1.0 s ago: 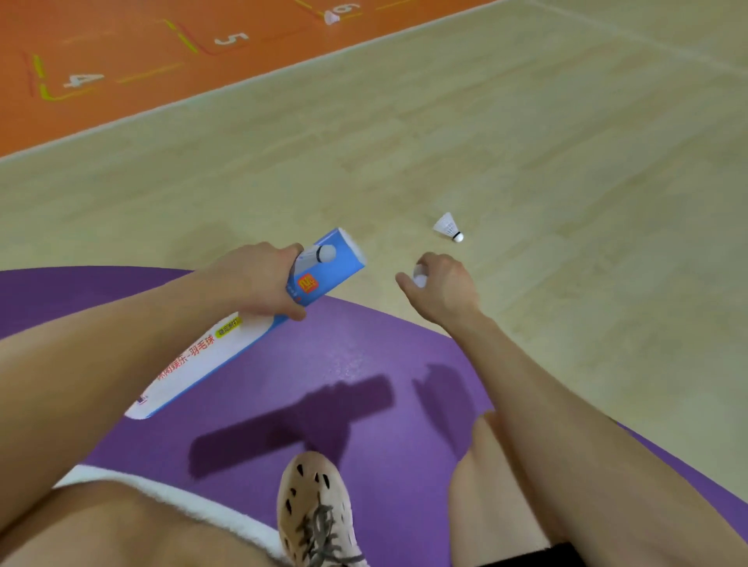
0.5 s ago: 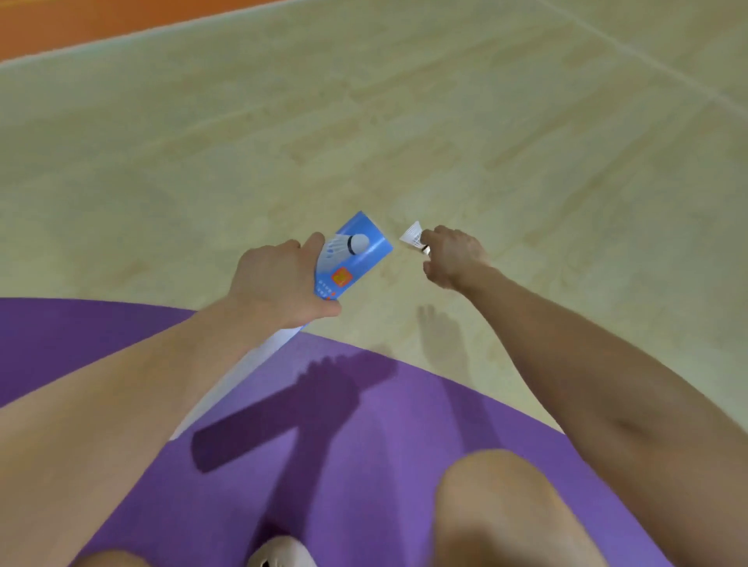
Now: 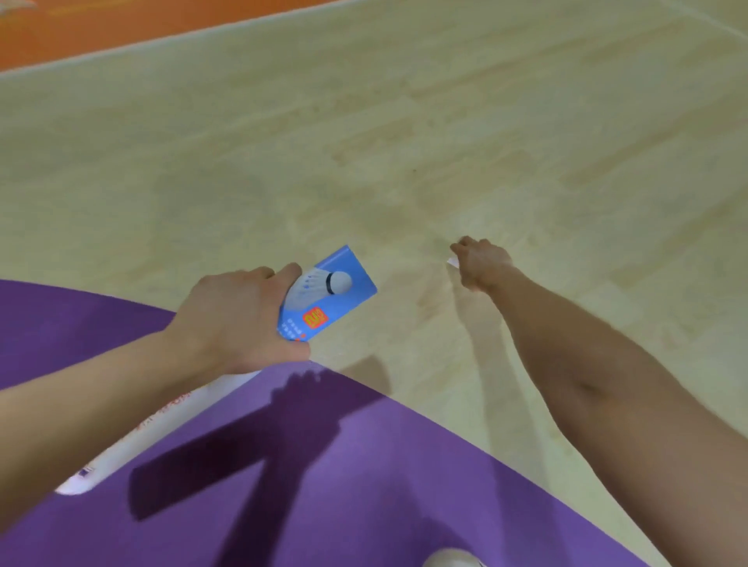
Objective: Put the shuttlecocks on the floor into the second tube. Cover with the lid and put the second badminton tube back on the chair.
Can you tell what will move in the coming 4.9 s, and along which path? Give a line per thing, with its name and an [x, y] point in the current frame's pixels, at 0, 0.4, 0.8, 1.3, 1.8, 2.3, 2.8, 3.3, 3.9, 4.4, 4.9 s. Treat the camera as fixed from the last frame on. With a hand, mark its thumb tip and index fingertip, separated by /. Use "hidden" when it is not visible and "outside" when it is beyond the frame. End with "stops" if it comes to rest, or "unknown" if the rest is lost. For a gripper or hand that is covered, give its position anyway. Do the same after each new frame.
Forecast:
blue and white badminton tube: [228, 376] [192, 349] [125, 327] [144, 290] [141, 314] [135, 304] [11, 352] outside outside hidden hidden
white shuttlecock: [453, 261] [334, 203] [207, 151] hidden hidden hidden hidden hidden hidden hidden hidden
translucent round tube lid: [372, 233] [356, 186] [288, 145] [226, 255] [255, 193] [232, 223] [207, 255] [180, 257] hidden hidden hidden
left hand: [304, 347]/[287, 300] [264, 310]/[233, 267] [188, 309]/[145, 266] [182, 309]/[154, 259] [178, 334]/[153, 283] [181, 328]/[154, 277] [133, 345]/[127, 292] [96, 340]/[83, 287] [2, 398]/outside unknown
right hand: [467, 266]/[459, 252] [349, 188]/[345, 197] [247, 135]/[248, 144] [218, 280]/[190, 265] [258, 167]/[233, 181] [207, 172]/[180, 190] [181, 217]/[168, 236] [154, 218]/[132, 247] [11, 271]/[35, 287] unknown

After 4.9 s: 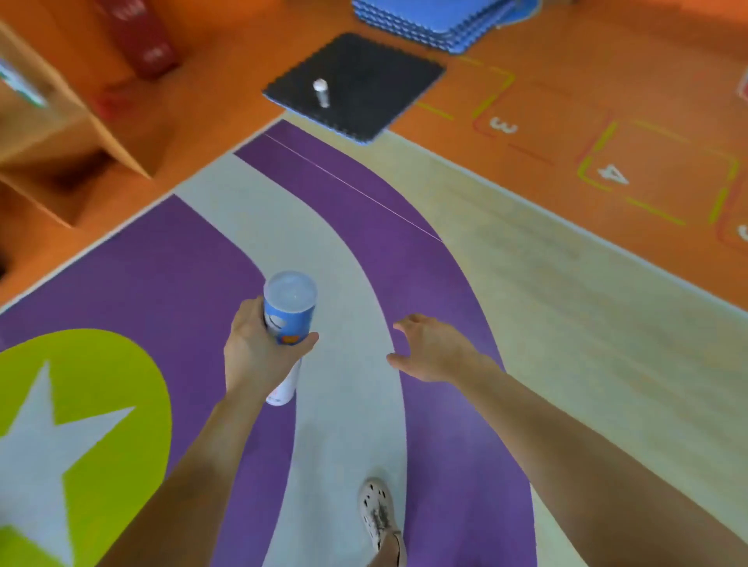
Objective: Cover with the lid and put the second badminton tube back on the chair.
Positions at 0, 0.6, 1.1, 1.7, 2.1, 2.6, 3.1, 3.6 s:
blue and white badminton tube: [286, 337] [128, 244] [16, 143] outside outside outside outside outside
translucent round tube lid: [290, 289] [85, 195] outside outside outside outside outside outside
left hand: [318, 339]/[279, 313] [144, 229]/[96, 218] [27, 129]/outside outside outside outside outside outside
right hand: [390, 355]/[398, 322] [235, 235]/[239, 205] [116, 144]/[114, 128] [42, 72]/[49, 63] [7, 41]/[13, 36] outside outside outside

